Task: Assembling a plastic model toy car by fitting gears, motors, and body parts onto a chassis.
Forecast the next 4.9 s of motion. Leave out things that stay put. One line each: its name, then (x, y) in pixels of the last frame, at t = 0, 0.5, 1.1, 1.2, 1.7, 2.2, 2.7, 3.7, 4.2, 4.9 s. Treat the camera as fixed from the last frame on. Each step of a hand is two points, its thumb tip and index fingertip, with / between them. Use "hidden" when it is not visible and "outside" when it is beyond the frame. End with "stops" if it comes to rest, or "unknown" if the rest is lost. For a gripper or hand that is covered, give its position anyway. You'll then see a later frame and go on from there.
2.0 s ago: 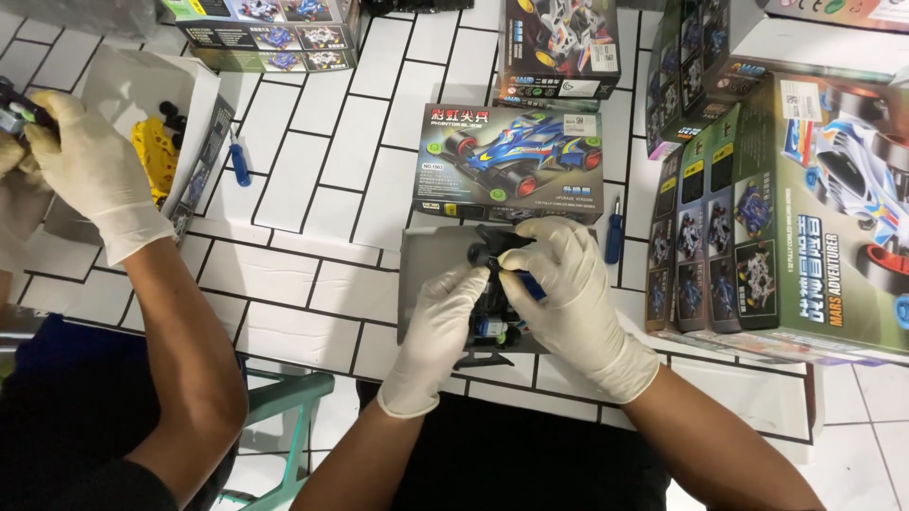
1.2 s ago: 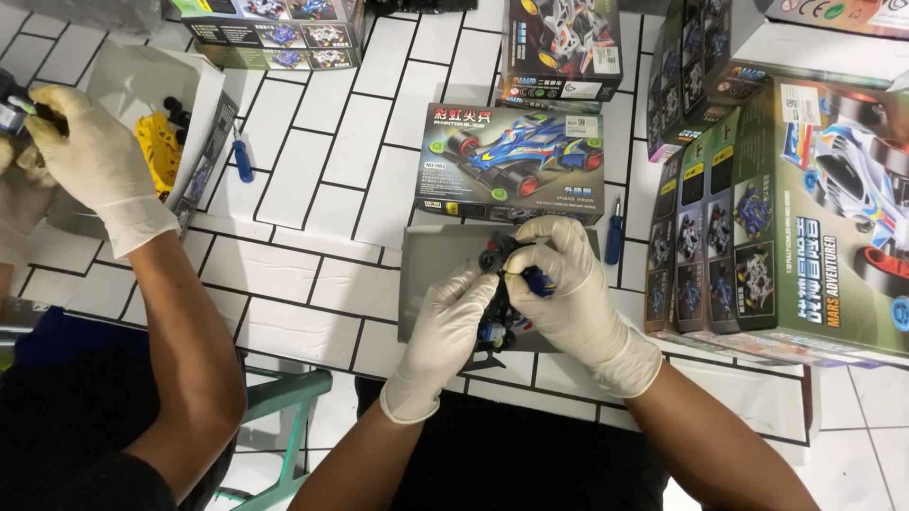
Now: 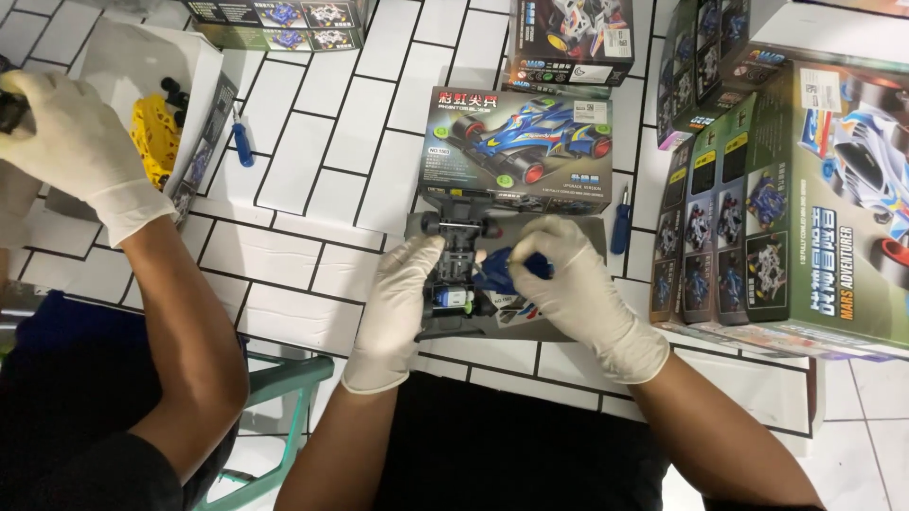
black toy car chassis: (456, 265) (487, 275) (502, 283) (499, 282) (442, 259) (491, 240) (510, 244) (515, 256) (456, 227) (474, 227)
black toy wheel: (491, 230) hidden hidden hidden (472, 214) (530, 191) hidden hidden (488, 188) (508, 175)
black toy wheel: (430, 224) (466, 232) (483, 241) (479, 241) (411, 217) (463, 196) (474, 201) (496, 211) (426, 192) (434, 189)
thin metal axle: (459, 226) (493, 236) (506, 244) (504, 243) (441, 215) (495, 193) (505, 201) (526, 217) (457, 190) (471, 181)
left hand: (445, 233)/(444, 234) (488, 242)/(496, 230) (502, 251)/(507, 237) (496, 249)/(503, 234) (429, 224)/(420, 216) (482, 204)/(478, 190) (513, 252)/(510, 216) (505, 259)/(510, 230) (446, 234)/(445, 213) (465, 236)/(469, 211)
right hand: (513, 269)/(514, 262) (520, 253)/(521, 239) (521, 245)/(524, 247) (523, 245)/(526, 245) (509, 257)/(504, 254) (514, 258)/(513, 250) (528, 246)/(535, 217) (526, 250)/(526, 235) (528, 243)/(527, 231) (499, 271)/(495, 265)

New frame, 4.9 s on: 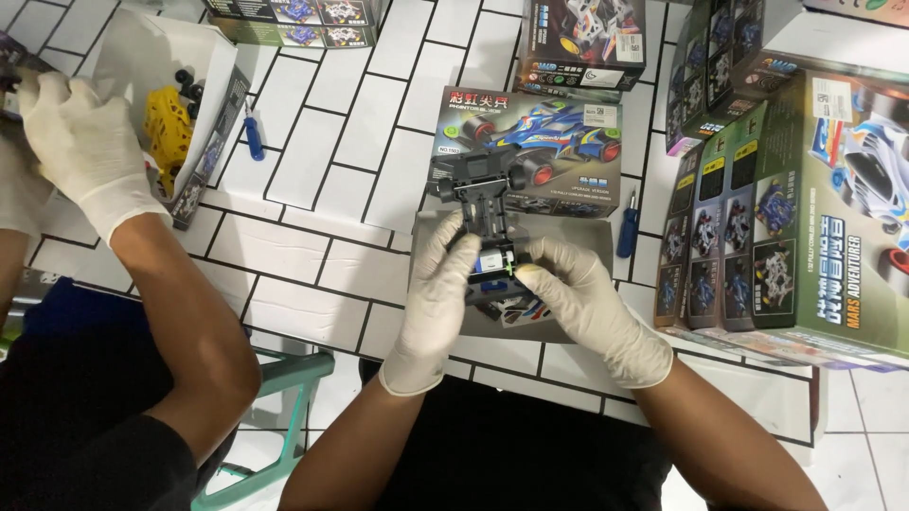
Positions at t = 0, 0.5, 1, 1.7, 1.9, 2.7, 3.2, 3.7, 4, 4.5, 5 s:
black toy car chassis: (486, 227) (513, 249) (516, 273) (506, 292) (413, 247) (499, 261) (476, 256) stops
black toy wheel: (518, 176) (549, 209) (559, 236) (543, 250) (608, 223) (553, 261) (545, 258) (563, 278) hidden hidden hidden
black toy wheel: (445, 189) (479, 214) (484, 239) (476, 243) (368, 210) (401, 217) (423, 222) (518, 257) (530, 267) (550, 285) (544, 284)
black toy wheel: hidden hidden hidden (533, 334) (455, 281) hidden hidden hidden hidden hidden hidden
thin metal axle: (481, 182) (513, 211) (520, 239) (512, 251) (581, 224) (528, 297) hidden hidden hidden hidden hidden
left hand: (475, 236)/(479, 212) (511, 268)/(504, 250) (521, 246)/(511, 216) (502, 226)/(501, 223) (397, 190)/(393, 189) (463, 204)/(474, 202) (415, 214)/(444, 203) (511, 238)/(521, 230) (521, 264)/(544, 253) (545, 286)/(560, 267) (548, 290)/(567, 273)
right hand: (507, 272)/(503, 266) (560, 252)/(555, 191) (551, 250)/(551, 234) (523, 249)/(522, 260) (619, 206)/(588, 231) (516, 263)/(515, 260) (519, 253)/(510, 242) (531, 264)/(534, 244) (544, 275)/(541, 254) (560, 284)/(556, 266) (562, 281)/(562, 283)

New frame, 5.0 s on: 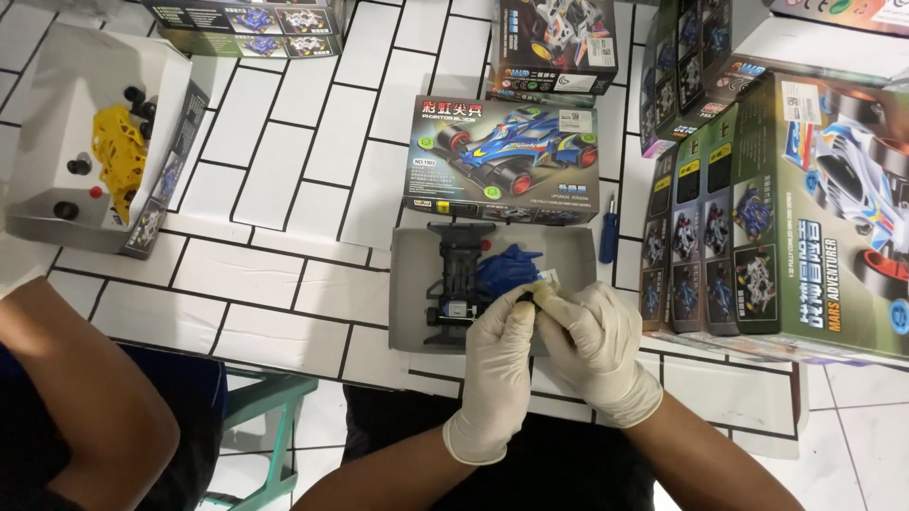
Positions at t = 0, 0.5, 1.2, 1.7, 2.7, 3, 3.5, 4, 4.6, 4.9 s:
black toy wheel: hidden (572, 304) (572, 274) (502, 250) (449, 264) (434, 268) (482, 278) (501, 280) (526, 302) (521, 303)
black toy wheel: (527, 298) (499, 265) (506, 319) hidden hidden hidden hidden hidden hidden hidden
black rubber tire: (531, 298) hidden hidden hidden (557, 276) stops
left hand: (531, 305)/(549, 284) (520, 266)/(527, 249) (499, 272)/(507, 243) (486, 267)/(499, 271) (387, 308)/(456, 279) (447, 274)/(429, 243) (472, 276)/(479, 266) (508, 281)/(506, 253) (531, 309)/(528, 277) (522, 314)/(526, 279)
right hand: (545, 293)/(545, 296) (557, 282)/(546, 266) (556, 288)/(536, 252) (503, 289)/(506, 230) (569, 335)/(536, 317) (567, 295)/(551, 271) (526, 305)/(518, 272) (501, 306)/(513, 281) (535, 301)/(537, 291) (534, 305)/(540, 299)

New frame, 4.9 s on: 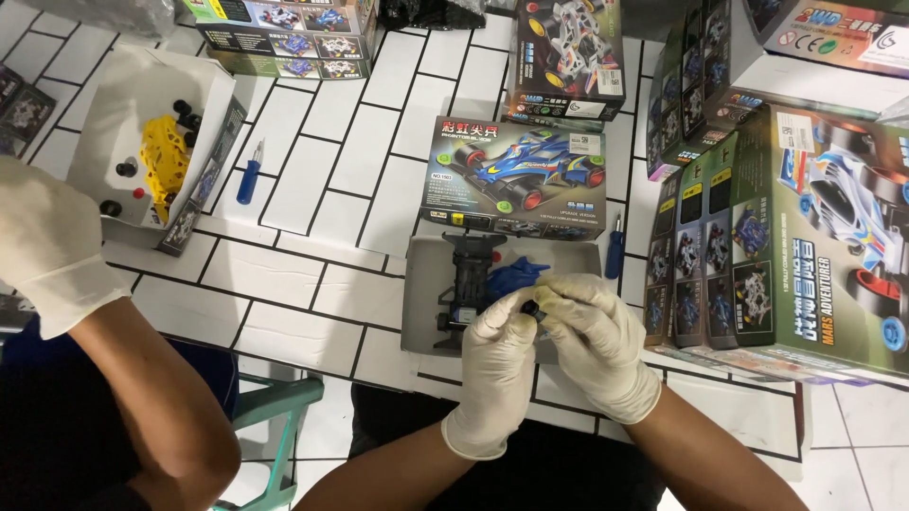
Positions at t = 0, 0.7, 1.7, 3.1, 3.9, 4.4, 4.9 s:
black toy car chassis: (467, 290) (467, 290) (467, 290) (489, 274) (455, 244) (488, 271) (495, 349)
black toy wheel: hidden hidden hidden (520, 299) (552, 297) (548, 285) (544, 274)
small green gear: hidden hidden hidden hidden hidden (534, 267) (519, 302)
black rubber tire: hidden hidden hidden hidden (553, 297) (548, 285) (544, 274)
left hand: (531, 317)/(537, 287) (520, 298)/(531, 280) (472, 268)/(478, 243) (483, 266)/(478, 269) (444, 231)/(455, 249) (497, 261)/(504, 260) (515, 339)/(526, 290)
right hand: (544, 309)/(549, 304) (539, 293)/(537, 290) (569, 272)/(556, 261) (504, 312)/(501, 318) (541, 302)/(517, 287) (546, 269)/(541, 270) (524, 293)/(525, 313)

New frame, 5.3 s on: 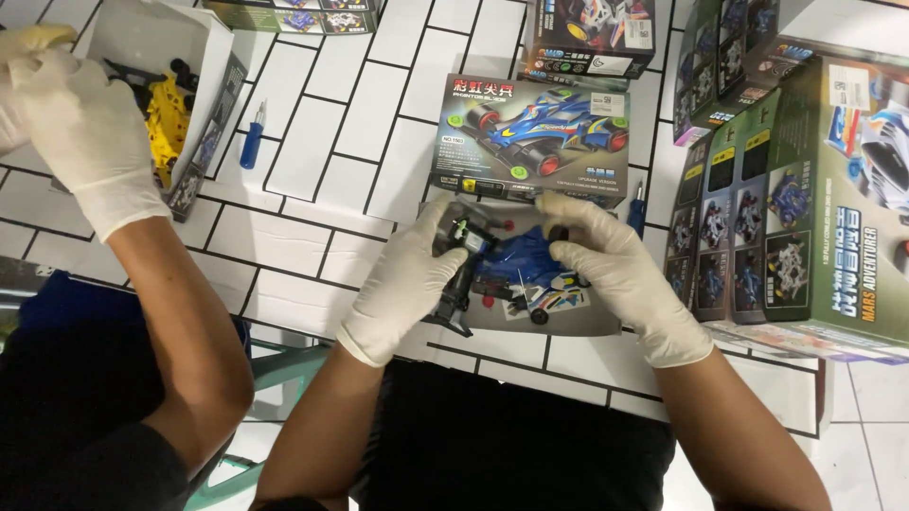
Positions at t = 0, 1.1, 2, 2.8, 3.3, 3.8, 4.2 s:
black toy car chassis: (459, 267) (453, 263) (453, 263) (458, 267) (503, 291) (516, 298) (512, 296)
black toy wheel: (558, 234) (563, 261) (534, 238) (538, 316) stops
black toy wheel: (546, 291) (490, 240) hidden (487, 241) (522, 251) (563, 262) (574, 262)
black rubber tire: (558, 234) (567, 260) hidden (558, 318) stops
left hand: (469, 252)/(452, 194) (569, 264)/(578, 242) (544, 247)/(545, 215) (459, 248)/(433, 196) (533, 273)/(514, 221) (548, 263)/(528, 234) (544, 263)/(529, 235)
right hand: (544, 249)/(540, 203) (562, 259)/(570, 247) (578, 246)/(569, 231) (547, 258)/(536, 239) (535, 269)/(533, 249) (540, 280)/(548, 255) (543, 276)/(555, 255)

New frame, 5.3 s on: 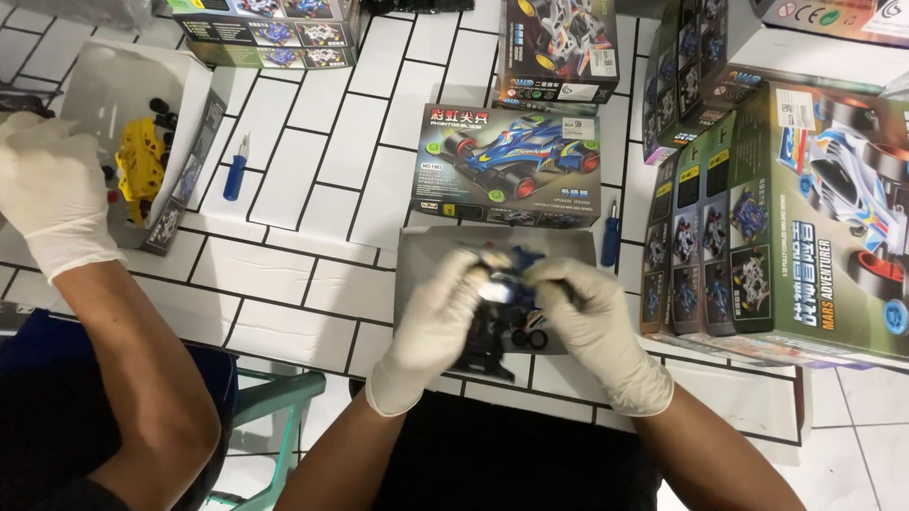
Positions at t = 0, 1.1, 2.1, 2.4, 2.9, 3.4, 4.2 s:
black toy car chassis: (490, 312) (503, 276) (453, 271) (425, 284) (415, 281) stops
black toy wheel: (565, 290) (575, 275) (565, 259) (559, 260) (542, 284) (529, 272) (511, 323)
thin metal axle: (541, 282) (546, 261) (544, 235) (539, 229) hidden hidden hidden
left hand: (486, 259)/(501, 251) (483, 244)/(485, 227) (464, 247)/(446, 210) (431, 269)/(413, 224) (510, 294)/(506, 271) (525, 297)/(524, 296) (522, 332)/(527, 303)
right hand: (533, 282)/(527, 282) (539, 269)/(548, 278) (544, 257)/(527, 234) (547, 271)/(544, 235) (526, 299)/(516, 274) (522, 291)/(522, 263) (518, 317)/(532, 355)

